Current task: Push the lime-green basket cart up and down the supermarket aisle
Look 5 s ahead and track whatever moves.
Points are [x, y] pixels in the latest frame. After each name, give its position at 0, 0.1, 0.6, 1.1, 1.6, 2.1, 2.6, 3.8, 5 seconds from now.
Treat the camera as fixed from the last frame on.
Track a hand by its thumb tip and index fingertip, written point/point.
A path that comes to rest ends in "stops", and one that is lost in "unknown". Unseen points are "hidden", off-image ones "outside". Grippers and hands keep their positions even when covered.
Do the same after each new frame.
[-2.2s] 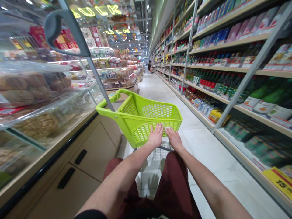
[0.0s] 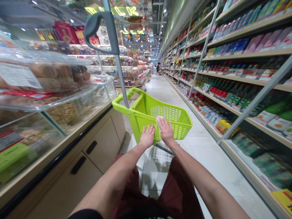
lime-green basket cart: [154, 119] [155, 119] [154, 120] [153, 120] [154, 120] [154, 117] [153, 118] [149, 118] [143, 123]
small white wipe: [160, 119] [160, 122] [151, 118] [143, 119] [138, 125] [133, 127] [137, 111] [143, 114] [140, 113]
left hand: [152, 136]/[155, 128] [150, 136]/[154, 128] [144, 132]/[147, 122] [136, 132]/[140, 123] [129, 132]/[132, 123] [123, 130]/[125, 121] [123, 119]/[124, 106] [133, 117]/[134, 109] [145, 119]/[138, 108]
right hand: [162, 129]/[157, 122] [161, 131]/[156, 125] [154, 128]/[149, 120] [147, 127]/[141, 121] [143, 131]/[136, 126] [135, 133]/[129, 131] [141, 120]/[135, 113] [146, 119]/[142, 113] [147, 118]/[139, 111]

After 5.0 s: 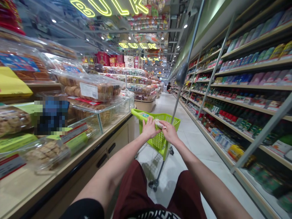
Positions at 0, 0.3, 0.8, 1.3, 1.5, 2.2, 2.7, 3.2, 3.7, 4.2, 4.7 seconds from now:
lime-green basket cart: [160, 132] [159, 132] [160, 133] [162, 133] [164, 133] stops
small white wipe: [159, 124] [171, 122] [174, 123] [172, 123] [177, 123] [159, 120] [159, 120] [160, 122] [168, 125] [173, 124] [175, 124]
left hand: [161, 129]/[155, 120] [155, 131]/[153, 119] [153, 132]/[154, 120] [155, 133]/[156, 120] [156, 133]/[158, 120] [148, 132]/[148, 120] [144, 132]/[142, 121] [143, 134]/[143, 122] [153, 137]/[157, 126] [160, 137]/[164, 126] [166, 136]/[170, 126]
right hand: [164, 129]/[158, 122] [174, 127]/[170, 121] [177, 131]/[174, 124] [176, 132]/[171, 124] [179, 130]/[175, 122] [159, 128]/[155, 122] [161, 129]/[156, 121] [165, 134]/[158, 125] [172, 138]/[165, 130] [176, 136]/[170, 126] [178, 136]/[173, 126]

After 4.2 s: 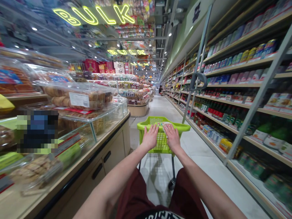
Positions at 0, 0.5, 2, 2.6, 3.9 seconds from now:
small white wipe: [166, 125] [168, 125] [183, 123] [176, 123] [184, 127]
left hand: [155, 138]/[158, 127] [160, 137]/[163, 127] [153, 136]/[154, 125] [153, 136]/[153, 125] [171, 141]/[170, 128]
right hand: [170, 136]/[164, 127] [172, 136]/[166, 127] [185, 132]/[181, 123] [179, 132]/[173, 124] [189, 137]/[183, 129]

